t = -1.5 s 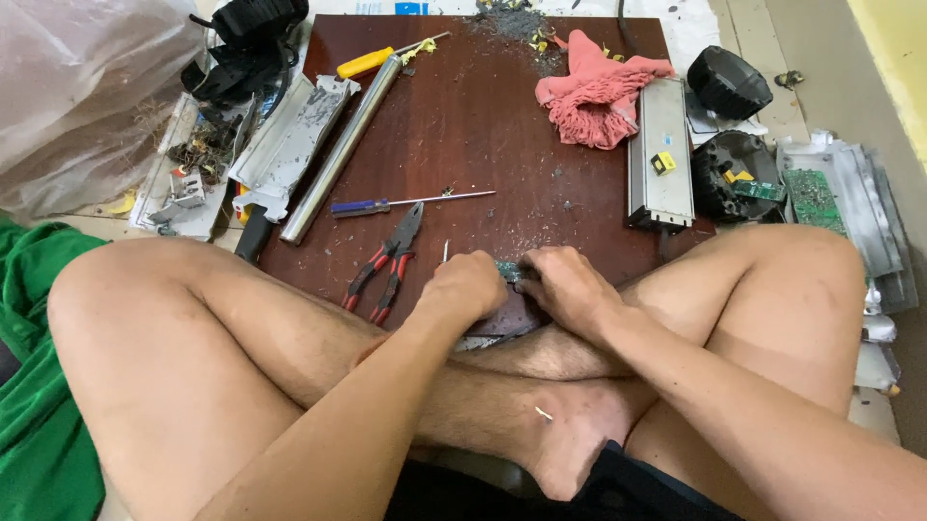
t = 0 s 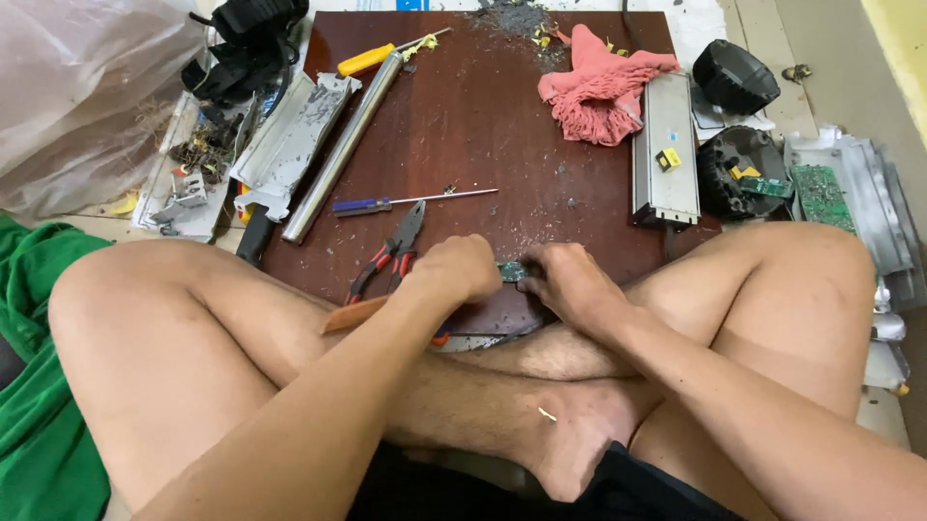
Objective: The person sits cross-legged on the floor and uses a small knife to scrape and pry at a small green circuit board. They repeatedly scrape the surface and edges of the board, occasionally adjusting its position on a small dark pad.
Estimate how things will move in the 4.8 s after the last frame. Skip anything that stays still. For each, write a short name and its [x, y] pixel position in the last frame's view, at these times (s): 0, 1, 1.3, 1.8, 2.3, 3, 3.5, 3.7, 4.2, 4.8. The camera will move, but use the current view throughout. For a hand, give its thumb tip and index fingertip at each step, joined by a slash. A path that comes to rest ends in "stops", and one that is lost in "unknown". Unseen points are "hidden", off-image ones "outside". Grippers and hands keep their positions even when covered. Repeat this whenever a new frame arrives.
wooden-handled knife: [380, 307] [447, 316] [467, 319] [451, 327] hidden hidden hidden hidden hidden hidden
left hand: [481, 278]/[473, 276] [502, 274]/[499, 275] [508, 269]/[514, 286] [505, 278]/[498, 298] [502, 287]/[504, 301] [506, 285]/[491, 292] [507, 269]/[510, 292] [509, 269]/[509, 290] [511, 275]/[496, 285] [499, 263]/[492, 271]
right hand: [529, 286]/[523, 274] [532, 287]/[523, 282] [547, 265]/[523, 253] [519, 288]/[527, 246] stops

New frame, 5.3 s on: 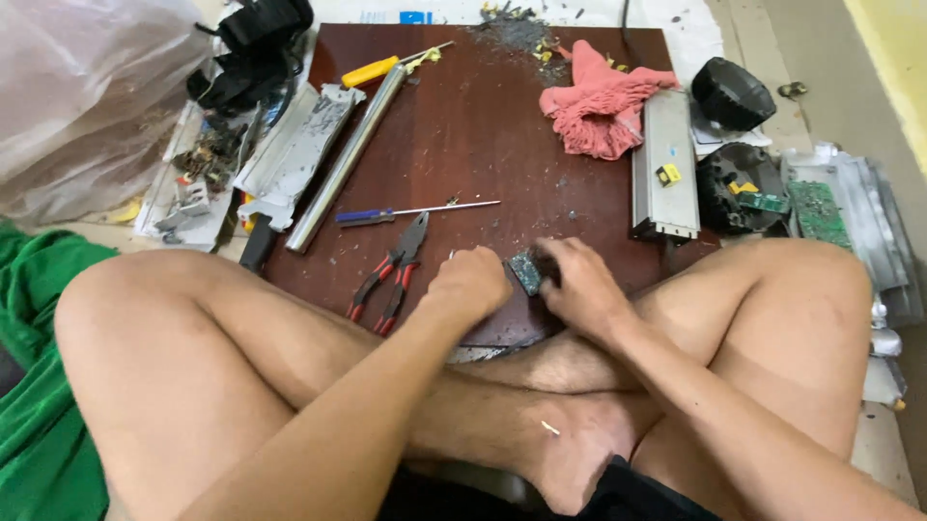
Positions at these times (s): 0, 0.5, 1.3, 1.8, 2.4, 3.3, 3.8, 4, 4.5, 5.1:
wooden-handled knife: hidden [458, 334] [459, 338] [402, 353] hidden hidden hidden hidden hidden [404, 347]
left hand: [487, 274]/[480, 282] [510, 294]/[495, 321] [497, 308]/[495, 323] [490, 294]/[488, 305] [496, 299]/[489, 304] [516, 288]/[490, 294] [511, 291]/[485, 289] [510, 292]/[489, 292] [518, 292]/[491, 292] [494, 293]/[489, 298]
right hand: [541, 287]/[536, 249] [542, 294]/[540, 272] stops

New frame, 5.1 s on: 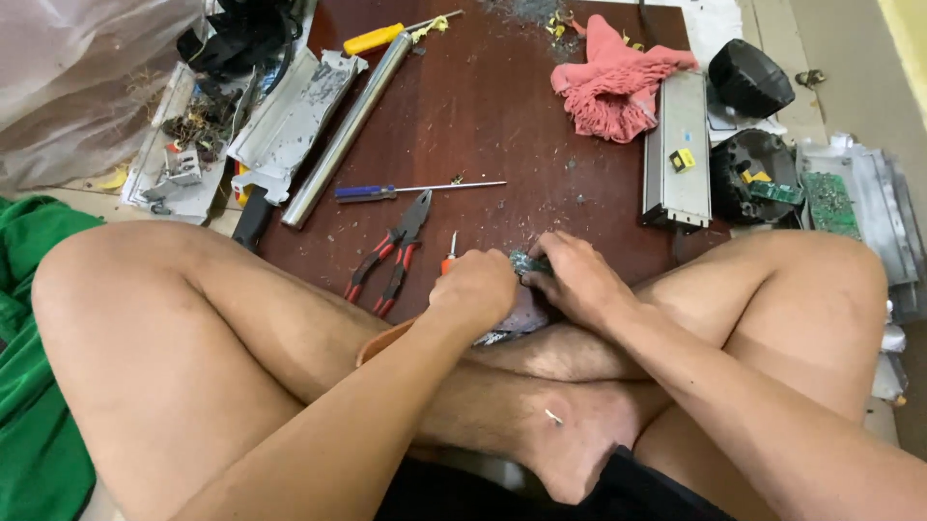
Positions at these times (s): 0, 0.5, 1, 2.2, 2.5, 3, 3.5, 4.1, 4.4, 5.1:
left hand: [491, 281]/[485, 286] [491, 279]/[491, 285] [510, 283]/[490, 285] [524, 282]/[496, 292] [503, 276]/[491, 281] [513, 281]/[491, 288] [496, 285]/[493, 289] [507, 277]/[497, 283] [524, 284]/[498, 286] [521, 282]/[502, 285]

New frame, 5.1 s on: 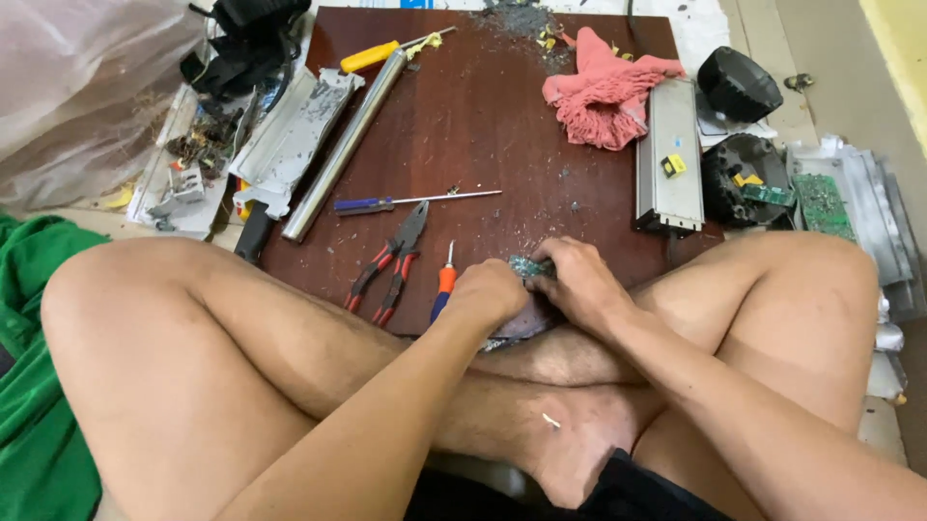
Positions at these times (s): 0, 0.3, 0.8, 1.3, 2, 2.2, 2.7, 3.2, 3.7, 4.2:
wooden-handled knife: hidden hidden hidden hidden hidden hidden [482, 330] [490, 351] [477, 336] [462, 319]
left hand: [519, 285]/[501, 287] [518, 305]/[507, 314] [520, 298]/[514, 301] [531, 273]/[510, 285] [517, 273]/[503, 275] [525, 275]/[511, 290] [523, 279]/[529, 291] [528, 270]/[537, 281] [520, 279]/[526, 289] [488, 253]/[492, 265]

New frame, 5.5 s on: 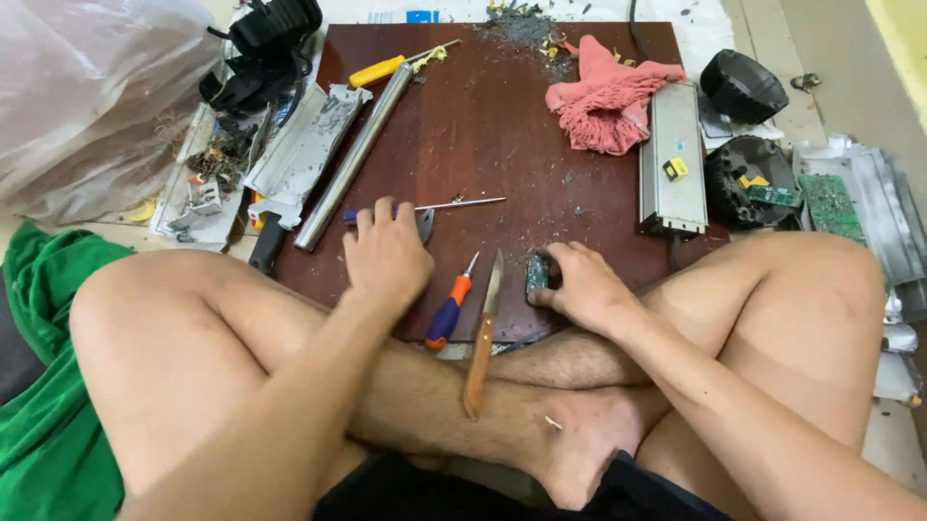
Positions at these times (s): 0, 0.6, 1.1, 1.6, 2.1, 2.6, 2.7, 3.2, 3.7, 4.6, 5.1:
thin blue-handled screwdriver: [423, 207] [448, 245] [506, 294] hidden hidden hidden hidden hidden hidden hidden [510, 302]
left hand: [410, 243]/[404, 217] [442, 252]/[431, 252] [480, 334]/[489, 316] [500, 323]/[506, 330] [498, 347]/[504, 328] [507, 340]/[513, 338] [517, 347]/[521, 347] [517, 348]/[509, 338] [528, 339]/[521, 340] [517, 343]/[514, 321] [510, 333]/[525, 318]

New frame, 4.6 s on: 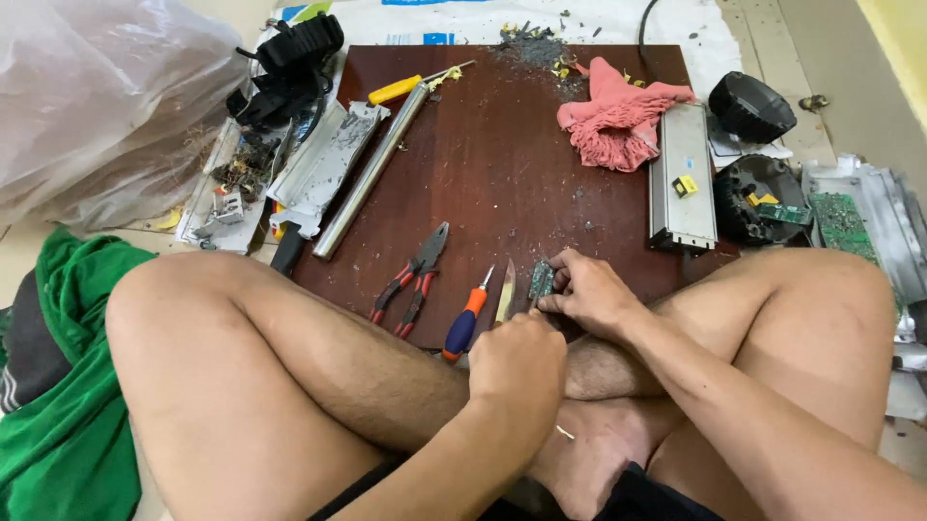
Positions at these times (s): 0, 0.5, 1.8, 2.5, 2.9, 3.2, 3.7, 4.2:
small green circuit board: [542, 281] [541, 277] [544, 265] [559, 265] [556, 266] [558, 266] [566, 257] [554, 267]
thin blue-handled screwdriver: hidden [523, 308] hidden [522, 303] [518, 296] [533, 296] [539, 284] [544, 284]
left hand: [529, 347]/[526, 326] [522, 337]/[537, 324] [527, 332]/[537, 322] [510, 344]/[517, 322] [504, 340]/[514, 322] [528, 334]/[535, 335] [524, 328]/[530, 317] [527, 304]/[541, 299]
right hand: [544, 307]/[556, 267] [545, 306]/[558, 266] [555, 286]/[562, 253] [570, 282]/[567, 259] [563, 281]/[561, 261] [563, 279]/[561, 263] [572, 270]/[571, 253] [556, 283]/[559, 260]

